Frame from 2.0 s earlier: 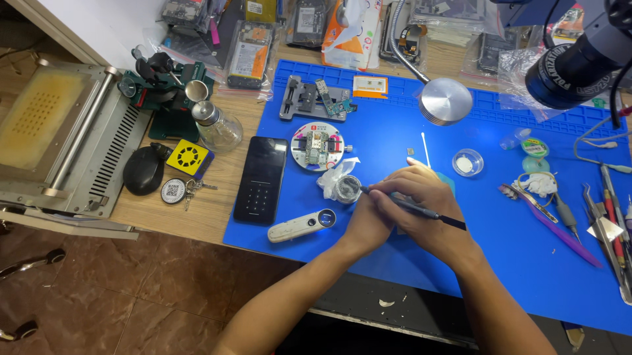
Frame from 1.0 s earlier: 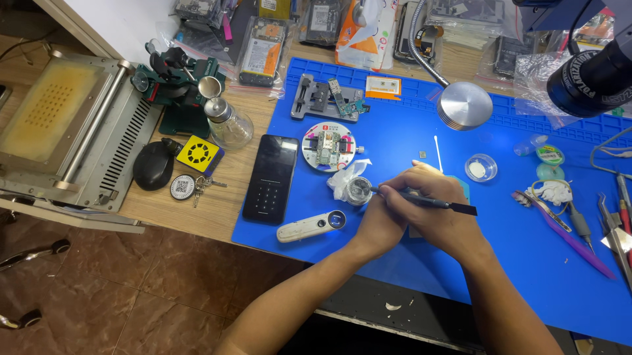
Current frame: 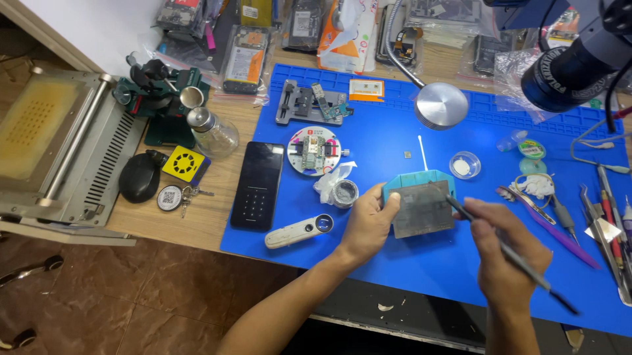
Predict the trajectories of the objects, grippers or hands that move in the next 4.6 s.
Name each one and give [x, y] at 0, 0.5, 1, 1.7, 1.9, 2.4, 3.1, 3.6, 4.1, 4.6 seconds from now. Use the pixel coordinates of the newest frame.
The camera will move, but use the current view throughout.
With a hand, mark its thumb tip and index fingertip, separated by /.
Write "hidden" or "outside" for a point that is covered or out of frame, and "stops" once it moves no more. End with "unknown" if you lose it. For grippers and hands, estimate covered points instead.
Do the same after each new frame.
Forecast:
metal spatula tool: [512, 255] [450, 282] [446, 277] [439, 274] [448, 281] [434, 273] [438, 274] [427, 275] [438, 278] [441, 282]
left hand: [397, 192]/[409, 186] [400, 196]/[412, 190] [400, 197]/[411, 189] [398, 196]/[409, 186] [399, 198]/[409, 187] [397, 196]/[404, 184] [394, 196]/[400, 183] [390, 193]/[396, 180] [392, 197]/[399, 184] [394, 198]/[401, 185]
right hand: [476, 220]/[472, 202] [433, 261]/[432, 249] [426, 254]/[425, 241] [420, 251]/[421, 241] [431, 259]/[429, 248] [419, 247]/[420, 236] [423, 252]/[423, 238] [411, 247]/[412, 235] [421, 247]/[418, 241] [424, 248]/[420, 243]

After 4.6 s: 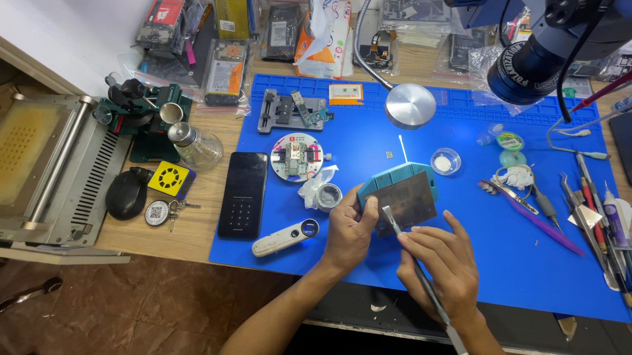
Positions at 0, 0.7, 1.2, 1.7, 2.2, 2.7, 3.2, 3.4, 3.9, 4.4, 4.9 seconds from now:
metal spatula tool: [423, 279] [409, 269] [412, 273] [418, 271] [424, 278] [428, 279] [427, 280] [429, 277] [414, 271] [421, 273] [423, 271]

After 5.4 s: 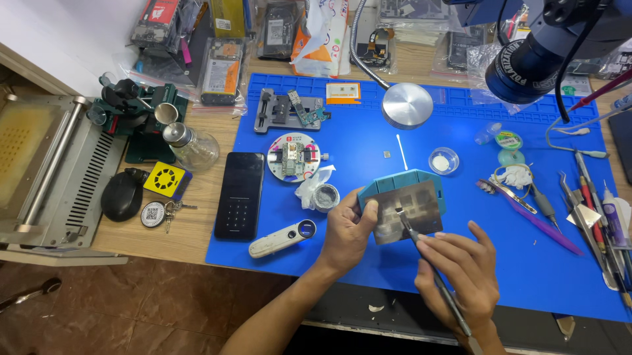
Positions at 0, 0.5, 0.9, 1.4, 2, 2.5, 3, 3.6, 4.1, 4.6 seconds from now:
metal spatula tool: [437, 280] [430, 281] [427, 282] [429, 279] [528, 259] [497, 224] [489, 223] [482, 223] stops
teal holder with metal stencil: [402, 205] [402, 204] [401, 205] [401, 205] [404, 211] [415, 225] [410, 223] [413, 224] stops
left hand: [375, 202]/[384, 191] [376, 203]/[385, 194] [375, 201]/[385, 192] [376, 202]/[385, 191] [380, 201]/[391, 192] [394, 212]/[400, 198] [385, 208]/[397, 203] [388, 208]/[401, 207] [385, 208]/[387, 196] [379, 214]/[379, 191]
right hand: [422, 255]/[419, 247] [411, 257]/[410, 248] [407, 257]/[406, 246] [413, 252]/[409, 244] [515, 241]/[499, 210] [461, 206]/[461, 192] [452, 252]/[459, 229] [448, 249]/[464, 232] [448, 245]/[462, 229] [450, 241]/[465, 229]

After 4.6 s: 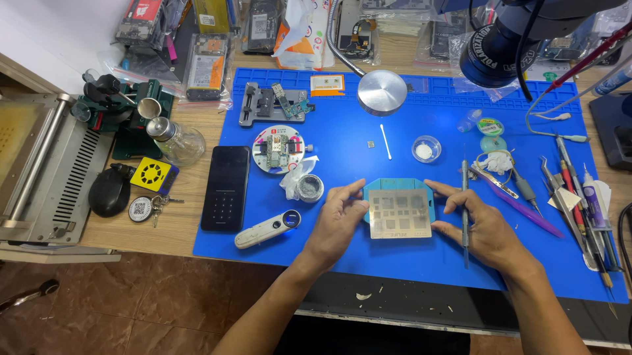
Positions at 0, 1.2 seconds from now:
left hand: [363, 203]/[364, 181] [356, 219]/[355, 191]

